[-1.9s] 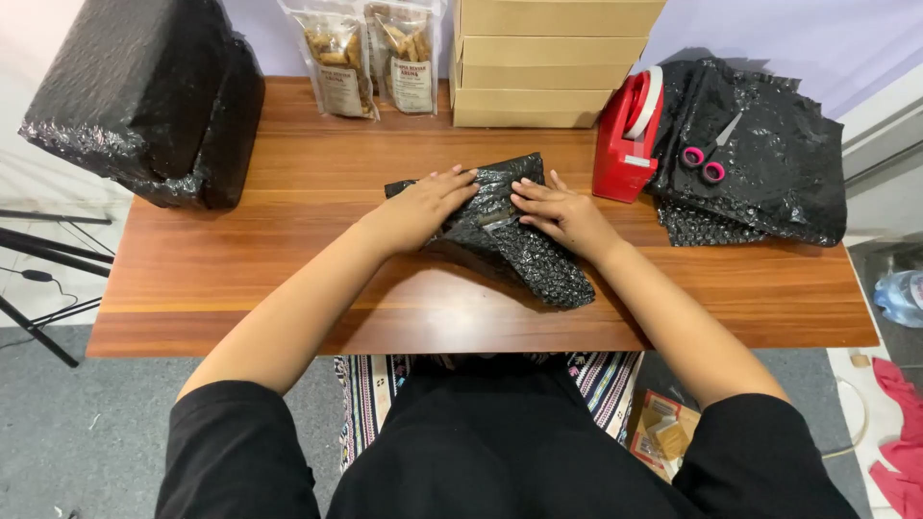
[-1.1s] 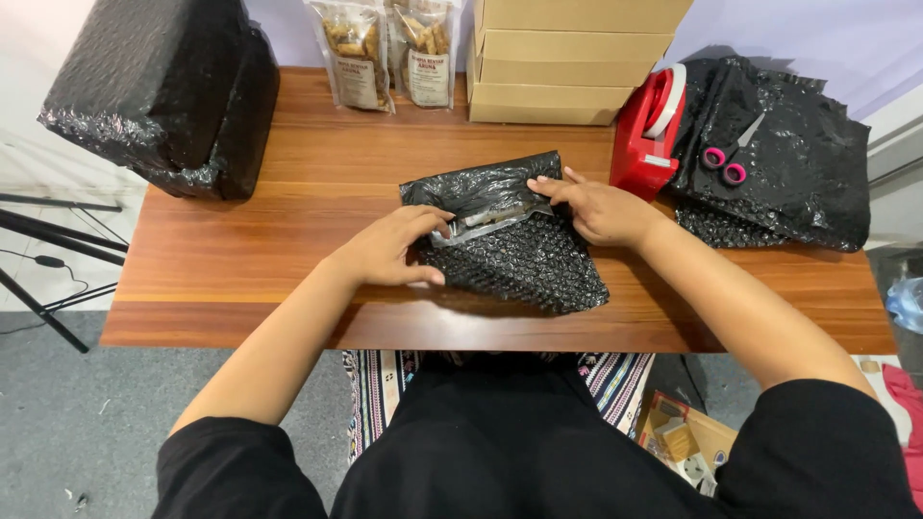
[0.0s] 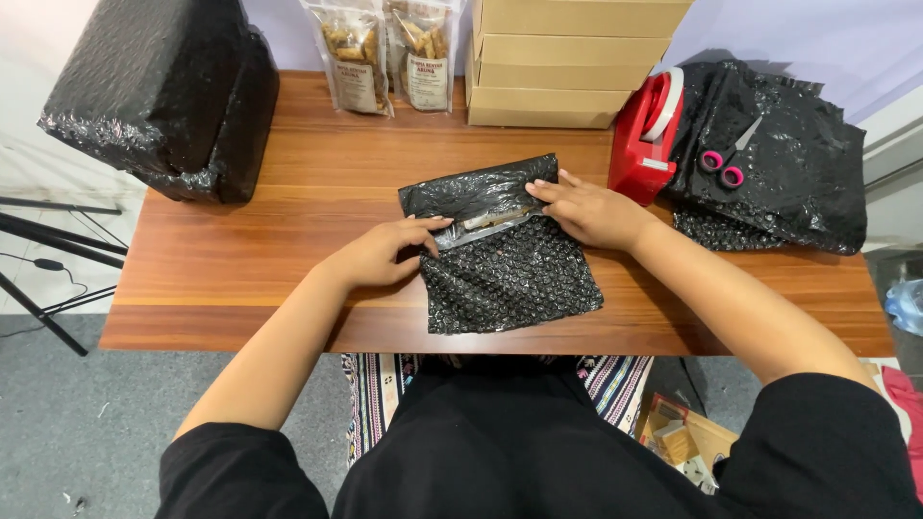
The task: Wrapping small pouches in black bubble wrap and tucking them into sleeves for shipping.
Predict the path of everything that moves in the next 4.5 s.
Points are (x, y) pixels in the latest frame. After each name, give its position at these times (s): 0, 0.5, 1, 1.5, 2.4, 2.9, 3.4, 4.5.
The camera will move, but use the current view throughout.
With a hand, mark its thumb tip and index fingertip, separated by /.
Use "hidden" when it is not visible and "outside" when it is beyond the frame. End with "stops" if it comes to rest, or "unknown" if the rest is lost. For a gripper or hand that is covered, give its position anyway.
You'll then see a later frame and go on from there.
pouch in black bubble wrap: (498, 244) (494, 232) (484, 231) (488, 238) (488, 239) (490, 236) (490, 233) (478, 210)
left hand: (419, 261)/(437, 255) (424, 251)/(438, 253) (410, 235)/(423, 240) (418, 205)/(428, 230) (413, 250)/(420, 236) (414, 255)/(432, 229) (409, 240)/(430, 220) (401, 199)/(400, 196)
right hand: (547, 216)/(543, 214) (569, 222)/(550, 219) (560, 267)/(540, 241) (543, 255)/(540, 237) (551, 248)/(538, 229) (538, 236)/(534, 212) (537, 233)/(534, 217) (553, 184)/(550, 181)

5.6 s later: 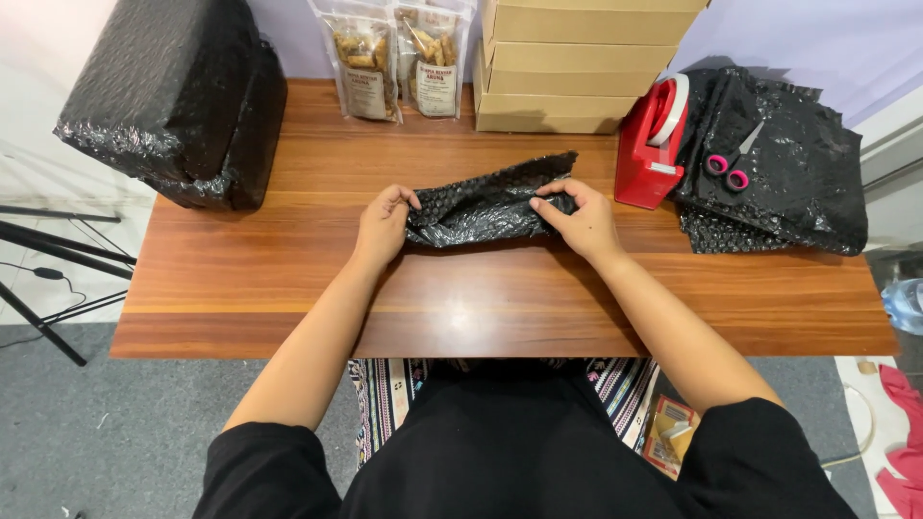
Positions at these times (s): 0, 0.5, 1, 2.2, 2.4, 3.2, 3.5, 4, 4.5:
left hand: (398, 208)/(416, 208) (435, 228)/(413, 202) (433, 217)/(400, 180) (422, 213)/(396, 189) (429, 217)/(393, 182) (427, 196)/(423, 192) (429, 196)/(407, 185) (432, 193)/(412, 176) (432, 191)/(418, 171)

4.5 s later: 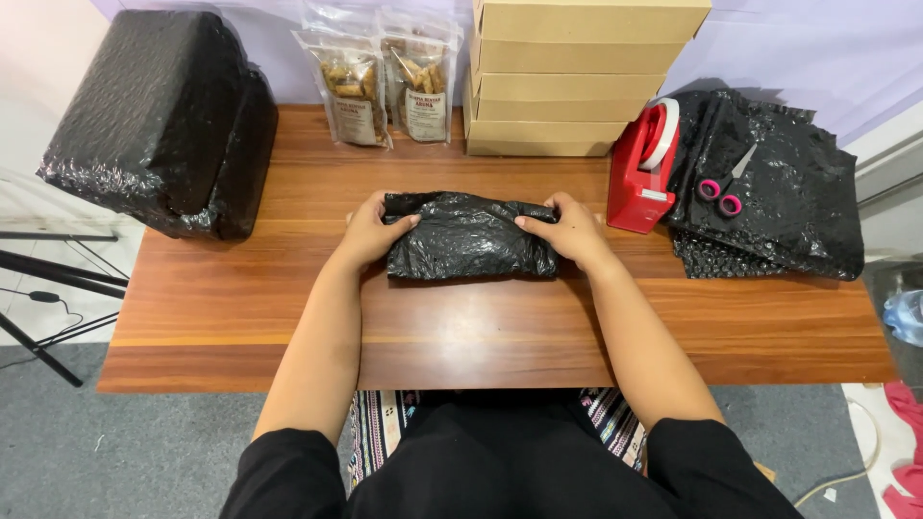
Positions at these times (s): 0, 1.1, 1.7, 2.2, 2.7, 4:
pouch in black bubble wrap: (470, 236) (477, 236) (475, 238) (474, 233) (474, 235) (487, 247)
left hand: (420, 221)/(406, 199) (411, 275)/(430, 266) (426, 294)/(429, 275) (429, 281)/(424, 280) (433, 282)/(427, 280) (481, 302)/(484, 269)
right hand: (520, 225)/(543, 214) (535, 244)/(534, 232) (548, 261)/(545, 252) (539, 256)/(549, 254) (539, 241)/(541, 231) (536, 220)/(536, 201)

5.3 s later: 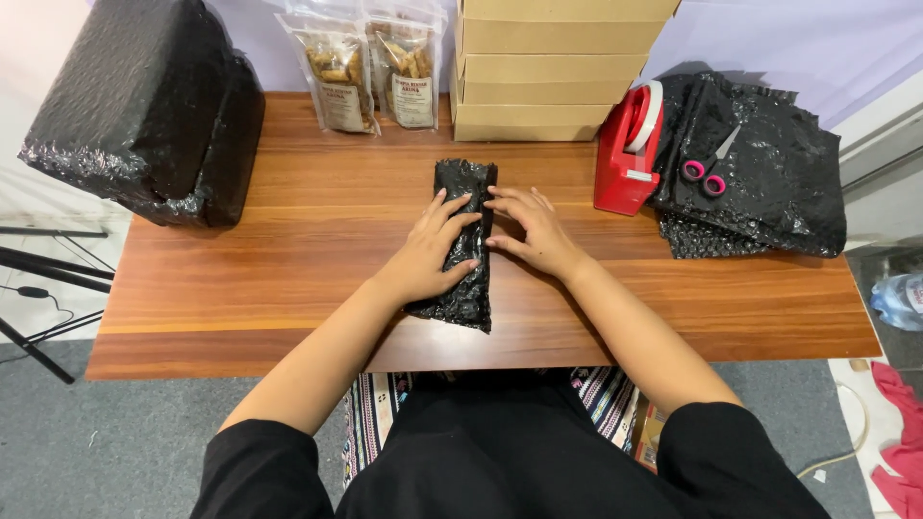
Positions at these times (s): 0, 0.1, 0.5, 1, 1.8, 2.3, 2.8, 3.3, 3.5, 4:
pouch in black bubble wrap: (461, 245) (461, 244) (463, 249) (471, 261) (470, 257) (469, 257) (473, 263) (463, 269) stops
left hand: (475, 266)/(482, 219) (476, 265)/(482, 217) (461, 258)/(475, 226) (446, 219)/(450, 195) (448, 225)/(444, 220) (433, 229)/(439, 219) (430, 262)/(434, 240) (419, 265)/(429, 271) (422, 271)/(434, 273) (439, 308)/(466, 239)
right hand: (484, 241)/(484, 203) (483, 240)/(484, 201) (483, 240)/(478, 209) (469, 267)/(464, 213) (505, 233)/(507, 216) (504, 231)/(505, 222) (505, 237)/(510, 237) (494, 257)/(481, 220) (493, 254)/(474, 219) (490, 246)/(474, 210)

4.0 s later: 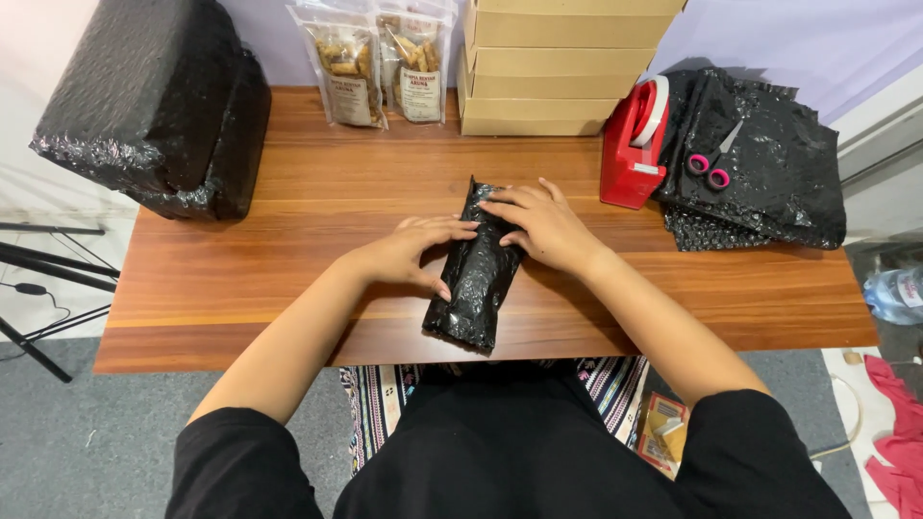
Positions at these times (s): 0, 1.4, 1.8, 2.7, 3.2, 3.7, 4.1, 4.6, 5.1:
pouch in black bubble wrap: (477, 267) (494, 251) stops
strip of clear tape: hidden hidden hidden (645, 159) (650, 165) (643, 180) (635, 191) (569, 201) (490, 198)
left hand: (452, 302)/(477, 235) (478, 299)/(474, 209) stops
right hand: (500, 242)/(484, 206) (500, 248)/(502, 197) (508, 239)/(518, 182) (646, 161)/(649, 164) (660, 165)/(657, 168) (645, 184)/(647, 183) (634, 193)/(634, 192) (574, 194)/(572, 191) (497, 200)/(491, 165)

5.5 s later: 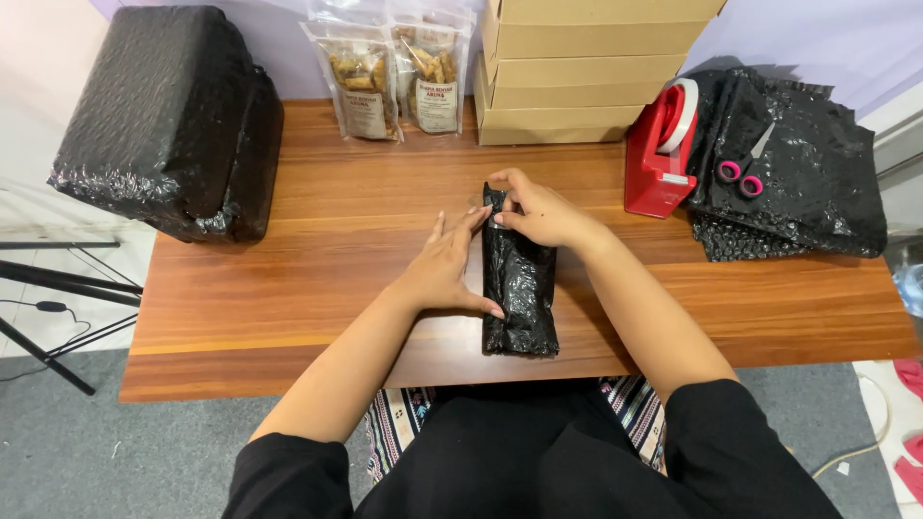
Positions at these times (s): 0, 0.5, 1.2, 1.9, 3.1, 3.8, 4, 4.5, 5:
pouch in black bubble wrap: (519, 272) (519, 273) (519, 274) (520, 272) (520, 269) (507, 252) (519, 223) (531, 165) (517, 168)
left hand: (504, 320)/(485, 212) (504, 322)/(485, 214) (506, 324)/(500, 234) (527, 349)/(547, 311) (529, 348)/(543, 309) (530, 364)/(548, 303) (528, 338)/(555, 297) (517, 185)/(517, 163) (494, 194)/(502, 172)
right hand: (501, 219)/(494, 182) (495, 229)/(492, 186) (499, 231)/(511, 190) (502, 229)/(510, 189) (513, 233)/(523, 197) (524, 266)/(522, 210) (543, 242)/(537, 181) (553, 179)/(556, 148) (519, 198)/(545, 148)

